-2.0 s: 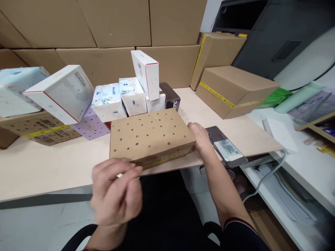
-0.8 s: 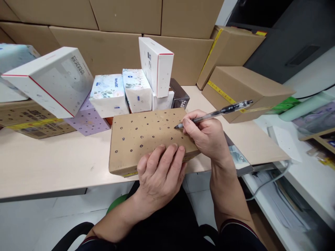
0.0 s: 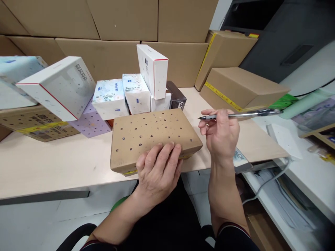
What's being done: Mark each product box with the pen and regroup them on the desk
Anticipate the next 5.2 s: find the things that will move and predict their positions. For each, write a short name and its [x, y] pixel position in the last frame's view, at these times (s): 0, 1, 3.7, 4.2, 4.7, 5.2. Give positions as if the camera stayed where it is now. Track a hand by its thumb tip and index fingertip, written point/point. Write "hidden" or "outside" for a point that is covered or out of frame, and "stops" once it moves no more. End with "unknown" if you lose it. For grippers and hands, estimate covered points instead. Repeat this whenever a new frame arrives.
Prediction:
dotted cardboard box with yellow tape: [154, 138] [155, 141] hidden [142, 141] [155, 141] [155, 141]
smartphone: [239, 158] [224, 147] [188, 167] [194, 168] [239, 149] [219, 142]
right hand: [222, 108]/[212, 117] [216, 153]/[231, 141] [205, 147]/[171, 135] [213, 143]/[168, 139] [243, 145]/[233, 134] [215, 145]/[221, 135]

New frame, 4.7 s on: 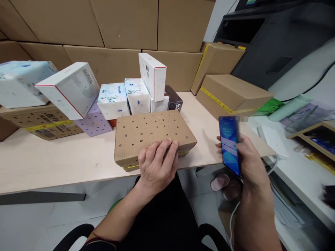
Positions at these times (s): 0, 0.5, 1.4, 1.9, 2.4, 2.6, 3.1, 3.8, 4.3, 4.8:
dotted cardboard box with yellow tape: [154, 137] [155, 137] [152, 167] [165, 162] [241, 73] [215, 89] [205, 97] stops
smartphone: [230, 146] [213, 141] [219, 146] stops
dark brown snack box: [174, 99] [174, 99] [174, 99] [174, 99] [174, 99] [174, 99] [174, 99] [198, 108] [158, 142] [159, 140]
right hand: [232, 141]/[224, 133] [209, 144]/[215, 135] [187, 230]/[212, 164] [194, 200]/[221, 152] [238, 101]/[299, 71] [211, 99]/[242, 84] [192, 103]/[203, 90] [212, 120]/[217, 112] [183, 138]/[181, 131] [182, 135]/[180, 129]

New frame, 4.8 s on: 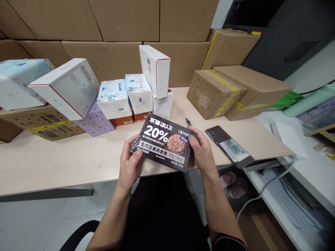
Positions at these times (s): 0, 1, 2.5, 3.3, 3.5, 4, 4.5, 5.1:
black pen: [189, 123] [214, 128] [248, 166] [224, 142] [224, 140] [256, 143] [217, 135] [184, 127]
dark brown snack box: [163, 142] hidden [171, 142] [169, 139] stops
right hand: [188, 135]/[185, 128] [205, 124]/[208, 126] [211, 146]/[205, 140] [192, 133]/[187, 133] [192, 132]/[188, 131] [235, 130]/[221, 136] [191, 139]/[193, 140] [216, 148]/[228, 137]

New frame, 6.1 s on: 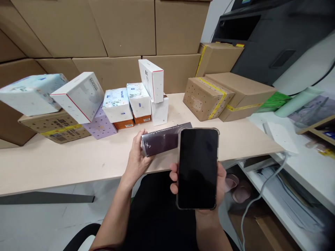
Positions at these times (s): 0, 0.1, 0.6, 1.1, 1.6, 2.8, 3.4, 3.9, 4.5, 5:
smartphone: [198, 168] [189, 169] [179, 169] [179, 169] [178, 166] [211, 161] [213, 140] [216, 144] stops
dark brown snack box: [166, 139] [165, 141] [159, 143] [157, 143] [157, 143] [168, 142] [169, 141] [170, 144] [200, 106] [189, 103]
left hand: [157, 151]/[143, 129] [156, 151]/[143, 130] [154, 152]/[144, 131] [155, 152]/[145, 131] [156, 152]/[145, 131] [155, 152]/[144, 131] [154, 152]/[144, 131] [155, 153]/[146, 132] [152, 149]/[143, 133] [153, 149]/[149, 135]
right hand: [214, 158]/[182, 159] [208, 157]/[173, 161] [197, 156]/[167, 162] [194, 157]/[165, 160] [194, 155]/[164, 156] [228, 157]/[203, 143] [209, 145]/[217, 132] [195, 151]/[194, 124] [208, 116]/[220, 101] [195, 107]/[201, 95]

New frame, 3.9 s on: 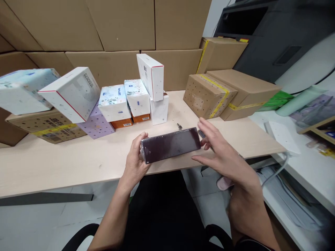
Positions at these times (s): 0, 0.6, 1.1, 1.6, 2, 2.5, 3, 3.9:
dark brown snack box: [171, 145] [202, 104] [190, 101] stops
white power bank box with red trim: [151, 77] [151, 77] [151, 77] [152, 74] [167, 121] [157, 136] [155, 140] [156, 141]
left hand: [155, 154]/[144, 133] [151, 150]/[142, 133] [153, 150]/[148, 135] [151, 150]/[148, 137] [120, 145]/[119, 131] [125, 143]/[127, 130] [119, 142]/[126, 136] [135, 148]/[124, 134]
right hand: [196, 153]/[196, 124] [210, 115]/[223, 99] [196, 105]/[202, 93] [158, 86]/[167, 80] [190, 141]/[190, 132] [178, 146]/[180, 131] [185, 147]/[179, 138] [183, 147]/[187, 131]

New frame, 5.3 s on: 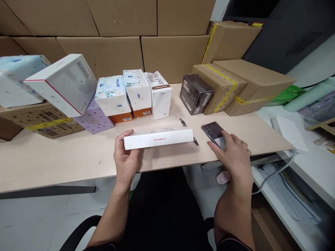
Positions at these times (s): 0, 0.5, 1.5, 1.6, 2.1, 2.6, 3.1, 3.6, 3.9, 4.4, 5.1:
black pen: [188, 129] [188, 129] [224, 151] [221, 150] [220, 146] [224, 144] [196, 132] [194, 144] stops
smartphone: [217, 137] [226, 140] [226, 140] [226, 140] [226, 140] [226, 140] [226, 140] [220, 137] [221, 138] [257, 151] [188, 171]
white power bank box with red trim: [159, 138] [159, 138] [160, 138] [160, 138] [161, 139] [161, 138] [160, 135] [161, 136] [161, 136] [161, 136] [151, 139]
left hand: [140, 143]/[132, 133] [139, 142]/[132, 132] [141, 144]/[135, 136] [142, 144]/[135, 137] [143, 145]/[137, 138] [142, 145]/[136, 138] [139, 146]/[134, 135] [141, 146]/[136, 135] stops
right hand: [211, 141]/[222, 132] [196, 134]/[199, 131] [198, 138]/[197, 136] [195, 137]/[194, 134] [193, 135]/[192, 134] [195, 134]/[195, 133] [192, 140]/[193, 139] [209, 141]/[225, 131] [213, 142]/[224, 134] [262, 148]/[235, 132] [192, 151]/[160, 158]

